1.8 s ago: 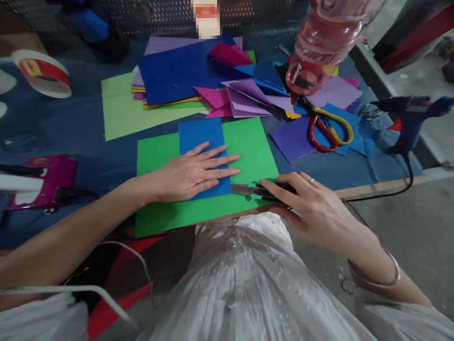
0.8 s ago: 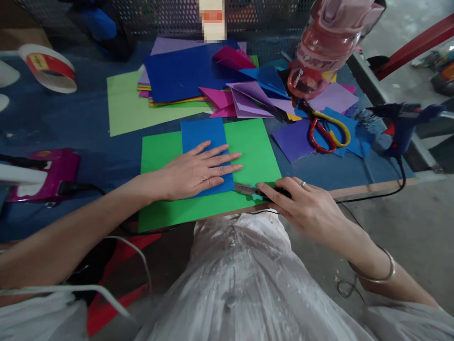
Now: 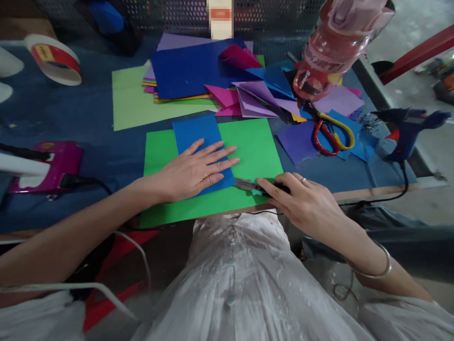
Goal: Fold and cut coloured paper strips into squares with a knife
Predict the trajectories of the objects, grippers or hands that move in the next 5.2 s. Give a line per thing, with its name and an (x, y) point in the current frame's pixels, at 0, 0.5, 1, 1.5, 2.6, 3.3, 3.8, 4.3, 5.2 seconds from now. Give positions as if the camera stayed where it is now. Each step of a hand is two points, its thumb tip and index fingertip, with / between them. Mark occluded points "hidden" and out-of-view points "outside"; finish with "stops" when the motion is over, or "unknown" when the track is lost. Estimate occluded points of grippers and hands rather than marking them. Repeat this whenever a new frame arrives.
black and green utility knife: (265, 189) (262, 186) (259, 188) (256, 189) (249, 188) (245, 190) (240, 191) (238, 192) (233, 198)
blue paper strip: (201, 140) (195, 140) (194, 139) (194, 139) (188, 140) stops
left hand: (223, 175)/(240, 160) (219, 173)/(235, 158) (219, 173)/(235, 157) (220, 173)/(235, 158) (217, 171)/(231, 153) unknown
right hand: (276, 195)/(260, 182) (276, 192)/(257, 180) (269, 196)/(255, 182) (263, 200)/(253, 182) (257, 198)/(243, 182) (252, 200)/(241, 183) (246, 201)/(235, 184) (244, 202)/(232, 185) (240, 206)/(229, 189)

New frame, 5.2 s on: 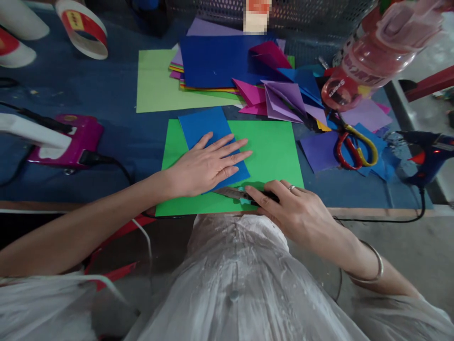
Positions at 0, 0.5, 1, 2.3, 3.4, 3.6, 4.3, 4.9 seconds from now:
black and green utility knife: (251, 197) (248, 196) (246, 196) (247, 199) (242, 202) (241, 207) (350, 140) (358, 156)
blue paper strip: (209, 134) (206, 133) (197, 134) (196, 134) (197, 134) (197, 133) (210, 128) (210, 158)
left hand: (235, 167)/(251, 151) (237, 167)/(251, 152) (233, 175)/(248, 151) (235, 175)/(248, 151) (235, 175)/(249, 152) (235, 176)/(248, 151) (222, 143)/(220, 142) (228, 178)/(225, 151)
right hand: (258, 206)/(247, 187) (257, 205)/(245, 188) (252, 208)/(243, 187) (258, 206)/(243, 193) (259, 206)/(240, 194) (256, 215)/(240, 201) (349, 150)/(365, 127) (301, 156)/(304, 124)

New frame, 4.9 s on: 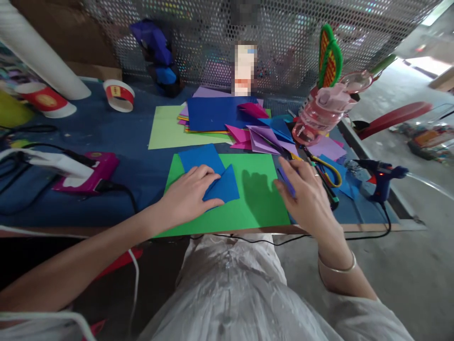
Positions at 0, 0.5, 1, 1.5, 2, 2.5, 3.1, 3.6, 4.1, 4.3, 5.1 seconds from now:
creased blue paper square: (224, 188) (231, 196) (237, 168) (233, 166) (233, 167) (239, 167) (239, 163) (225, 181) (211, 215) (183, 228) (183, 228)
left hand: (222, 202)/(220, 179) (225, 195)/(225, 190) (228, 158)/(215, 166) (226, 153)/(223, 153) (229, 173)/(227, 140) (228, 169)/(231, 140) (227, 157)/(227, 151) (213, 156)/(219, 163) (227, 176)/(235, 176) (230, 175)/(232, 176) (222, 158)/(223, 161)
right hand: (278, 181)/(276, 157) (250, 188)/(249, 187) (265, 166)/(261, 168) (252, 175)/(241, 159) (247, 181)/(240, 169) (256, 166)/(261, 188) (260, 160)/(261, 170) (267, 157)/(252, 174) (235, 183)/(241, 195) (235, 182)/(235, 191) (194, 241)/(180, 230)

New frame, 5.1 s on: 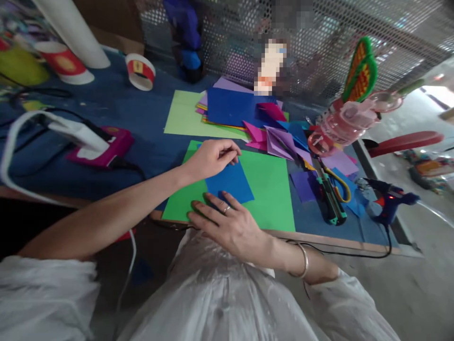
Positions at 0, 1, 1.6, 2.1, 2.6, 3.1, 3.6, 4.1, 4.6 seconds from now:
blue paper strip: (228, 178) (224, 177) (226, 167) (235, 184) (240, 186) (238, 193) (239, 185) stops
left hand: (239, 155)/(239, 158) (222, 175)/(216, 143) (221, 132)/(215, 132) (233, 147)/(223, 148) (245, 238)/(257, 196) (232, 217)/(239, 214) (244, 194)/(238, 187) (248, 215)/(260, 208) (253, 240)/(266, 206)
right hand: (201, 233)/(188, 220) (238, 210)/(243, 180) (240, 208)/(249, 173) (242, 226)/(243, 195) (260, 216)/(248, 205) (262, 226)/(258, 213) (264, 203)/(265, 190) (265, 202)/(265, 186) (265, 203)/(267, 186)

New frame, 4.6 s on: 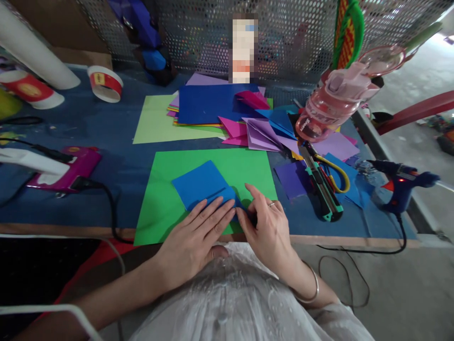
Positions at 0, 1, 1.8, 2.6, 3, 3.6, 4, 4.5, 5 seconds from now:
left hand: (231, 250)/(239, 211) (229, 245)/(237, 209) (227, 245)/(237, 208) (226, 249)/(237, 209) (227, 249)/(237, 209) (231, 246)/(237, 200) (213, 212)/(213, 217) (214, 207)/(209, 210) (215, 203)/(215, 196)
right hand: (242, 207)/(244, 187) (245, 208)/(245, 193) (246, 208)/(243, 193) (246, 208)/(242, 194) (247, 209)/(242, 193) (244, 213)/(246, 194) (243, 218)/(242, 223) (244, 213)/(242, 219) (240, 206)/(243, 217)

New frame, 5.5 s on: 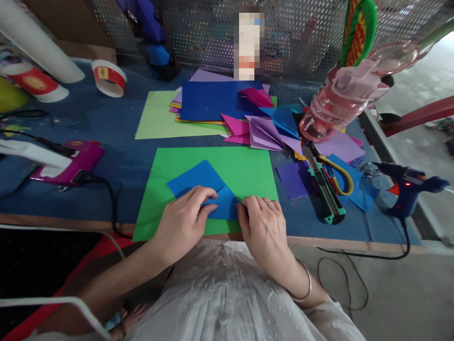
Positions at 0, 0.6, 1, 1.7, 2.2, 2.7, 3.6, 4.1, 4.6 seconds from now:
creased blue paper square: hidden hidden hidden (121, 119) (127, 114) (175, 86) (238, 111) stops
left hand: (214, 201)/(215, 201) (214, 206)/(212, 202) (209, 206)/(206, 208) (211, 205)/(209, 209) (138, 118)/(106, 109) (174, 94)/(167, 84) (220, 198)/(226, 179) (201, 218)/(211, 197) (204, 207)/(203, 207)

